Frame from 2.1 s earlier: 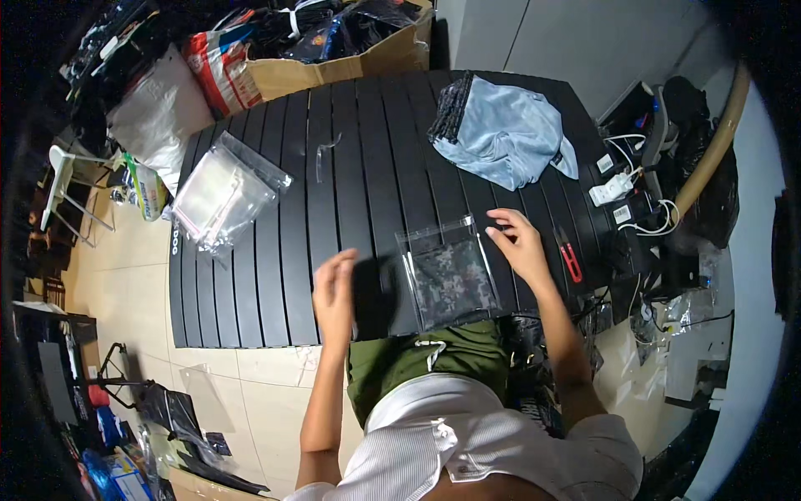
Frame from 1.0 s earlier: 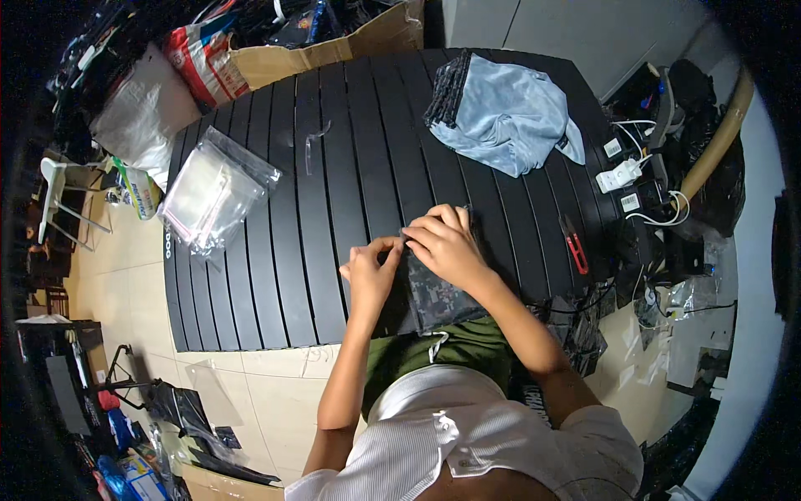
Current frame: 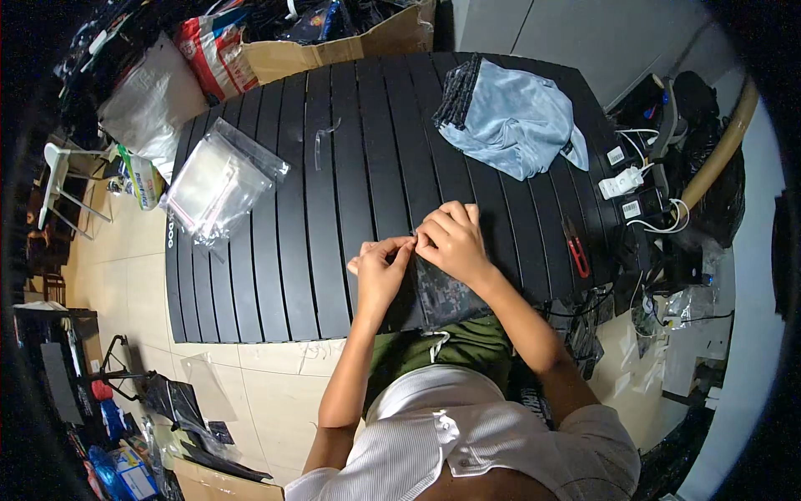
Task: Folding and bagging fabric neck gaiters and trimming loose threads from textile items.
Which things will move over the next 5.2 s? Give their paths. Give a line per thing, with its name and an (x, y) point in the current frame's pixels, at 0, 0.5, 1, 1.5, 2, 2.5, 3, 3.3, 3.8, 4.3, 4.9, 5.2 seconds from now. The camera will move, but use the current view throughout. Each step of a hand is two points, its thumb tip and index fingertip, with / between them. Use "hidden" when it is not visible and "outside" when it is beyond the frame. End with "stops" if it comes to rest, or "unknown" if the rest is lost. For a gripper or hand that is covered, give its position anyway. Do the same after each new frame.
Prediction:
clear bag with folded dark camouflage gaiter: (451, 288) (443, 283) (440, 283) (444, 272) (440, 265) (440, 265) (451, 267) (442, 271) (445, 259) stops
thin clear adhesive backing strip: hidden hidden hidden (479, 203) (458, 222) hidden hidden hidden hidden hidden hidden hidden
left hand: (410, 246)/(406, 241) (394, 242)/(390, 239) (397, 243)/(394, 239) (386, 245)/(381, 249) (428, 283)/(418, 255) (322, 358)/(323, 356) (359, 356)/(356, 363) (369, 258)/(383, 268) (395, 217)/(397, 219) (388, 213)/(391, 215) stops
right hand: (426, 234)/(429, 233) (429, 240)/(426, 227) (411, 236)/(412, 230) (514, 186)/(517, 189) (444, 265)/(444, 263) (485, 199)/(484, 190) (468, 202)/(466, 199) (456, 211)/(457, 210) (475, 209)/(472, 209) (475, 205)/(471, 205) stops

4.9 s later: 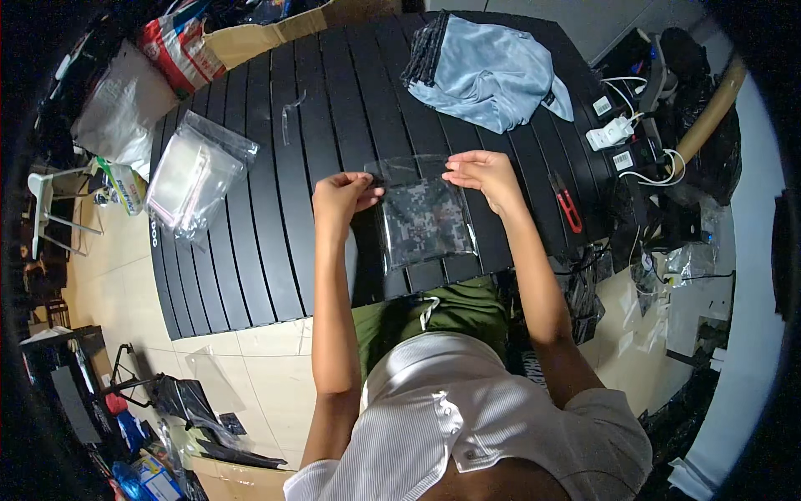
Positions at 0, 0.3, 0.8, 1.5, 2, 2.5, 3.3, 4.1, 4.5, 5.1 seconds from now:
clear bag with folded dark camouflage gaiter: (424, 218) (426, 218) (423, 220) (424, 222) (424, 223) (420, 224) (415, 220) (418, 207) stops
left hand: (364, 174)/(368, 178) (364, 175)/(368, 177) (366, 190)/(367, 189) (365, 209)/(368, 203) (368, 213)/(362, 213) (356, 208)/(353, 204) (373, 204)/(367, 191) (406, 209)/(393, 175) (424, 218)/(407, 183) (416, 218)/(401, 182)
right hand: (457, 162)/(450, 160) (457, 161)/(451, 160) (460, 174)/(456, 170) (467, 190)/(462, 185) (467, 195)/(461, 188) (468, 202)/(460, 191) (452, 193)/(448, 163) (441, 210)/(435, 173) (430, 222)/(419, 186) (426, 221)/(421, 180)

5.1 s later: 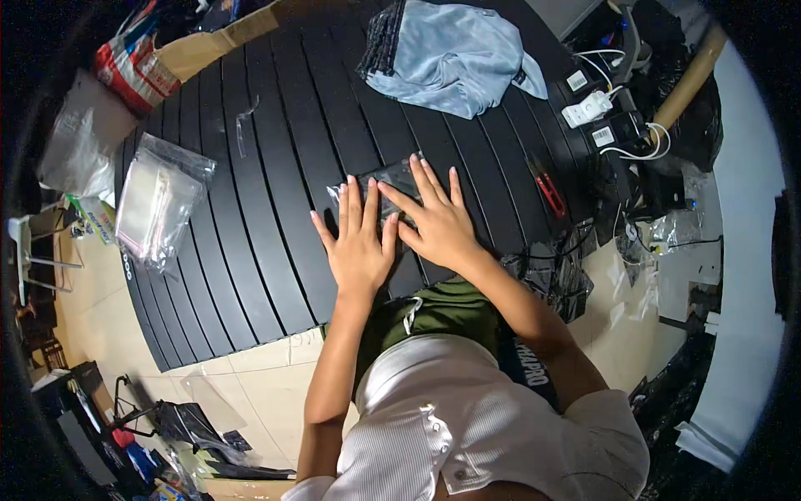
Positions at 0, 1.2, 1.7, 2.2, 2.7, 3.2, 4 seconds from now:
clear bag with folded dark camouflage gaiter: (386, 207) (637, 275) (583, 301) hidden hidden hidden hidden
light blue neck gaiter with orange logo: (451, 55) (451, 55) (451, 55) (451, 55) (465, 46) outside (397, 87)
left hand: (389, 218)/(370, 182) (496, 190)/(498, 175) (479, 195)/(480, 184) (462, 173)/(467, 160) (420, 95)/(400, 63) (445, 110)/(426, 94) (205, 223)/(219, 208)
right hand: (401, 220)/(390, 178) (644, 300)/(643, 278) (576, 271)/(578, 277) (438, 69)/(439, 57) (412, 49)/(417, 53) unknown

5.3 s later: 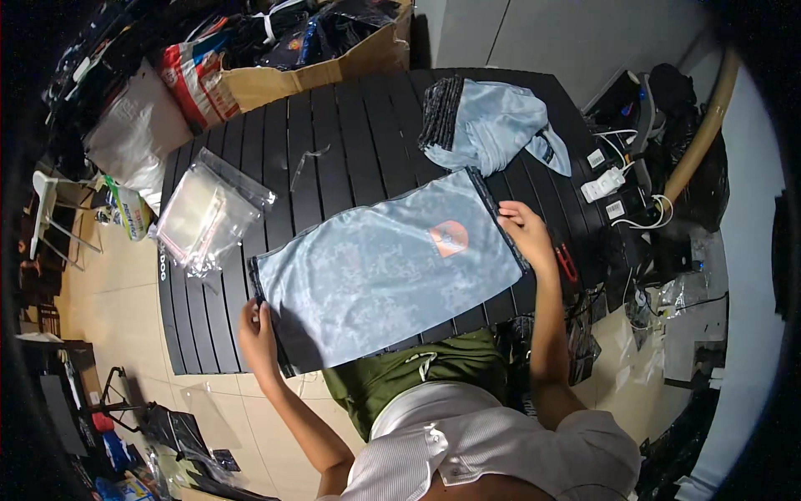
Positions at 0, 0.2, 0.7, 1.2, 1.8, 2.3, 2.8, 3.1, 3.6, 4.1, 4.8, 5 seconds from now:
light blue neck gaiter with orange logo: (388, 269) (391, 262) (390, 265) (415, 258) (406, 262) (409, 269) (412, 269) (410, 271) (411, 265) (414, 264) stops
red thread snips: (566, 261) (566, 261) (566, 261) (566, 261) (566, 261) (564, 245) (562, 227) (425, 303) (392, 326) (400, 318) (427, 317) (408, 313)
left hand: (262, 305)/(253, 302) (295, 261)/(285, 250) (472, 205)/(471, 194) (296, 274)/(297, 277) (300, 311)/(304, 313) (328, 314)/(344, 304) (314, 317)/(329, 311) (313, 311)/(321, 307) (363, 324)/(362, 303) (384, 329)/(382, 314) (390, 333)/(390, 321) (394, 335)/(398, 321)
right hand: (502, 221)/(504, 205) (511, 223)/(519, 204) (402, 332)/(394, 308) (403, 311)/(407, 265) (475, 265)/(476, 233) (561, 251)/(574, 247) (557, 235)/(560, 236) (415, 309)/(420, 292) (382, 336)/(397, 319) (382, 332)/(402, 319) (398, 326)/(408, 308) (392, 316)/(394, 304)

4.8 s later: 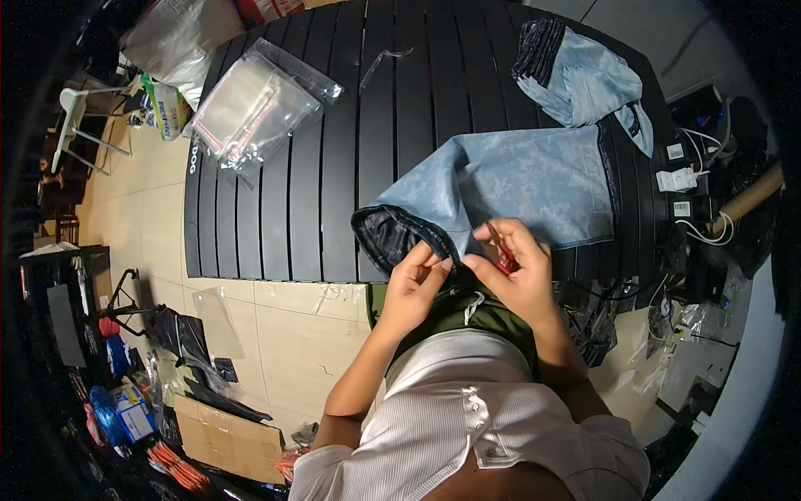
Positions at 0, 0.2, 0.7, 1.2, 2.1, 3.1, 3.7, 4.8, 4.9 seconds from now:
light blue neck gaiter with orange logo: (498, 193) (498, 192) (483, 190) (495, 201) (496, 199) (593, 223) (544, 186) (534, 196) (532, 195)
red thread snips: (502, 254) (480, 245) (570, 223) (315, 308) hidden hidden hidden (507, 242) (524, 246)
left hand: (450, 263)/(454, 250) (454, 267)/(461, 251) (443, 257)/(446, 227) (440, 229)/(442, 198) (380, 259)/(366, 267) (728, 169)/(702, 145) (384, 172)/(388, 182) (444, 258)/(450, 228) (443, 259)/(448, 226)
right hand: (467, 257)/(483, 239) (460, 244)/(466, 231) (527, 215)/(517, 222) (333, 312)/(301, 304) (611, 227)/(619, 231) (630, 248)/(640, 222) (652, 118)/(656, 131) (482, 240)/(484, 232) (495, 228)/(497, 226)

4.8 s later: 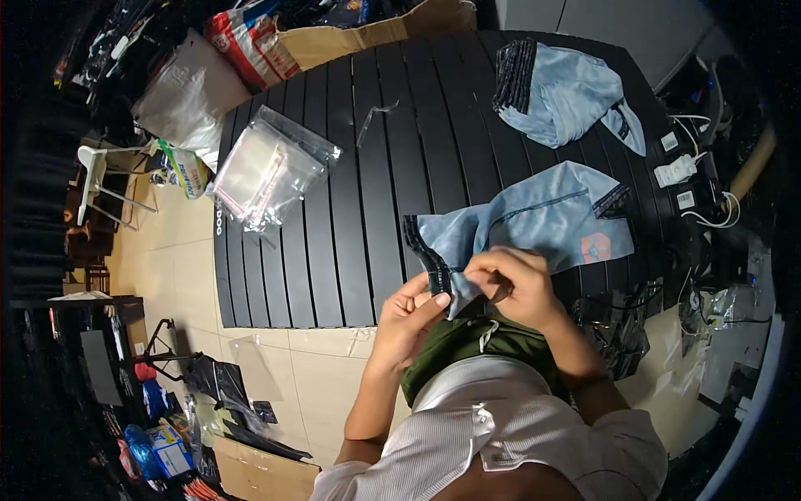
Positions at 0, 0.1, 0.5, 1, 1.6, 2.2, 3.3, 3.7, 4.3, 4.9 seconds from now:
red thread snips: (498, 276) (514, 277) (533, 268) (359, 327) (426, 305) (505, 276) (367, 371) (428, 334) (520, 267) (531, 278)
left hand: (443, 297)/(447, 269) (443, 298)/(445, 268) (447, 307)/(433, 260) (470, 285)/(463, 248) (458, 279)/(455, 263) (463, 288)/(441, 253) (437, 262)/(454, 247) (455, 282)/(451, 257) (459, 272)/(458, 267) (472, 288)/(475, 267)
right hand: (474, 277)/(474, 270) (484, 264)/(485, 263) (494, 270)/(493, 273) (359, 327)/(335, 314) (502, 264)/(500, 254) (479, 272)/(480, 263) (384, 367)/(366, 357) (436, 325)/(449, 301) (491, 275)/(486, 268) (495, 289)/(499, 272)

